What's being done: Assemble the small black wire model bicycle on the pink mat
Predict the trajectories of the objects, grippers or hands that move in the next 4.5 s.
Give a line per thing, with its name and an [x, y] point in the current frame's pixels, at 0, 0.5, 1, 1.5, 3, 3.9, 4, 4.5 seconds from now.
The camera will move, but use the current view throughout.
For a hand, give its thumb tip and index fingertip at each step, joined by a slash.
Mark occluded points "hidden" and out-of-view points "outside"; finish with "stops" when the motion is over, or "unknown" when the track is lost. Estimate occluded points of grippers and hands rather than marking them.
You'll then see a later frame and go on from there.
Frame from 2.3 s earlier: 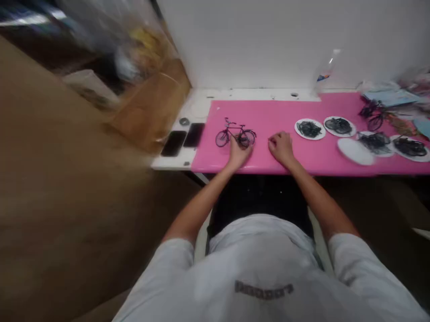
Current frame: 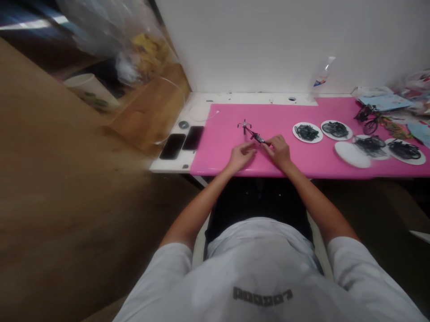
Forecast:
small black model bicycle: [253, 134] [247, 131] [239, 132] [239, 133] [243, 131] stops
left hand: [257, 150]/[255, 143] [259, 148]/[250, 144] [250, 142]/[242, 141] [250, 143]/[242, 142] [254, 146]/[245, 140] [254, 143]/[247, 139] stops
right hand: [262, 143]/[264, 146] [256, 150]/[254, 150] [268, 145]/[263, 138] [262, 148]/[259, 145] [265, 146]/[257, 145] [264, 145]/[260, 148] [263, 146]/[260, 147] [259, 144]/[261, 143]

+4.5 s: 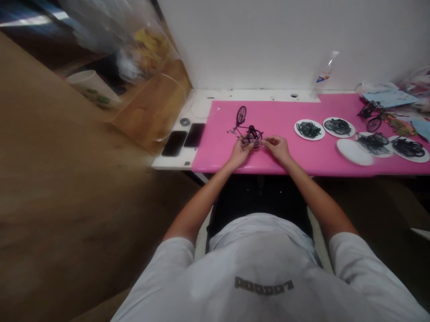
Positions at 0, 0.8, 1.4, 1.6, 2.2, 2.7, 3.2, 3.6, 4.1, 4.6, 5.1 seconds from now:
left hand: [257, 142]/[250, 138] [256, 142]/[249, 137] [256, 143]/[250, 139] [256, 144]/[251, 139] [259, 150]/[249, 138] stops

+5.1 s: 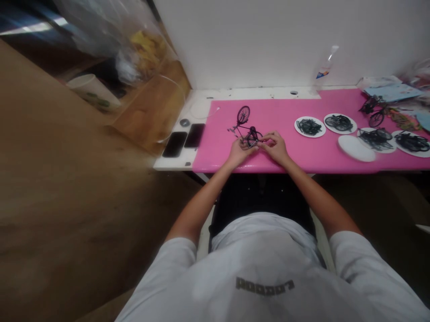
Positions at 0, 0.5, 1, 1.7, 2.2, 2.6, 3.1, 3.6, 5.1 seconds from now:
small black model bicycle: [247, 131] [246, 130] [246, 131] [244, 129] [241, 127] [228, 124] [226, 124] [227, 124] [233, 123]
left hand: [259, 148]/[251, 139] [259, 148]/[251, 139] [259, 148]/[251, 139] [257, 145]/[248, 136] [253, 142]/[244, 133] [241, 137]/[231, 131] [241, 137]/[231, 132] [242, 137]/[232, 131] [246, 138]/[236, 130]
right hand: [257, 143]/[259, 140] [257, 143]/[258, 140] [257, 143]/[258, 140] [264, 135]/[263, 136] [266, 133]/[262, 136] [261, 142]/[258, 142] [260, 144]/[257, 143] [254, 141]/[252, 139] [256, 137]/[258, 140]

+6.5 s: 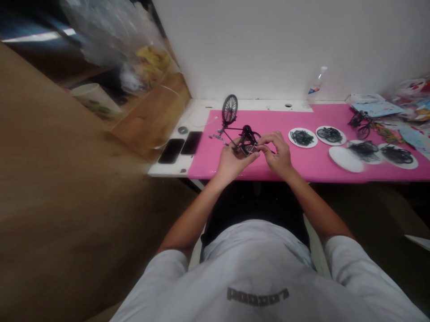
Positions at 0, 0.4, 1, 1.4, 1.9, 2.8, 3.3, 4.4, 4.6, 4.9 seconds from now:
small black model bicycle: [239, 131] [240, 132] [242, 134] [241, 133] [242, 134] [241, 134] [242, 134] [235, 132] [229, 130] [228, 130]
left hand: [261, 153]/[253, 144] [259, 152]/[253, 143] [259, 152]/[253, 143] [259, 151]/[253, 143] [255, 152]/[253, 143] [255, 151]/[253, 144] [252, 151]/[251, 146] [248, 147]/[245, 144] [241, 144]/[238, 142] [240, 144]/[237, 142]
right hand: [258, 145]/[259, 148] [255, 145]/[257, 148] [256, 147]/[257, 145] [256, 146]/[255, 145] [255, 146]/[255, 146] [255, 146]/[254, 145] [253, 147]/[254, 147] [254, 144]/[252, 143] [264, 141]/[262, 140] [270, 148]/[270, 151]

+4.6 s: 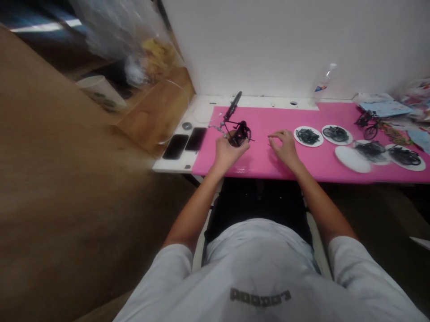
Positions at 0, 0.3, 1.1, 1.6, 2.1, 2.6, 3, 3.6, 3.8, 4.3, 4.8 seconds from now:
small black model bicycle: [235, 127] [234, 127] [237, 128] [239, 129] [239, 129] [242, 130] stops
small thin screwdriver: [271, 147] [272, 147] [267, 147] [268, 149] [264, 148] stops
left hand: [247, 142]/[244, 140] [246, 141]/[243, 139] [249, 143]/[246, 142] [249, 144]/[247, 142] [249, 144]/[247, 142] [250, 145]/[248, 144] [255, 145]/[253, 141] [250, 145]/[250, 140] stops
right hand: [270, 139]/[267, 138] [275, 147]/[274, 149] [259, 146]/[258, 145] [259, 147]/[257, 146] [259, 147]/[254, 148] [258, 147]/[257, 143] [262, 144]/[268, 154] [260, 146]/[261, 145] [259, 144]/[263, 148] [259, 147]/[263, 146] [258, 144]/[265, 150]

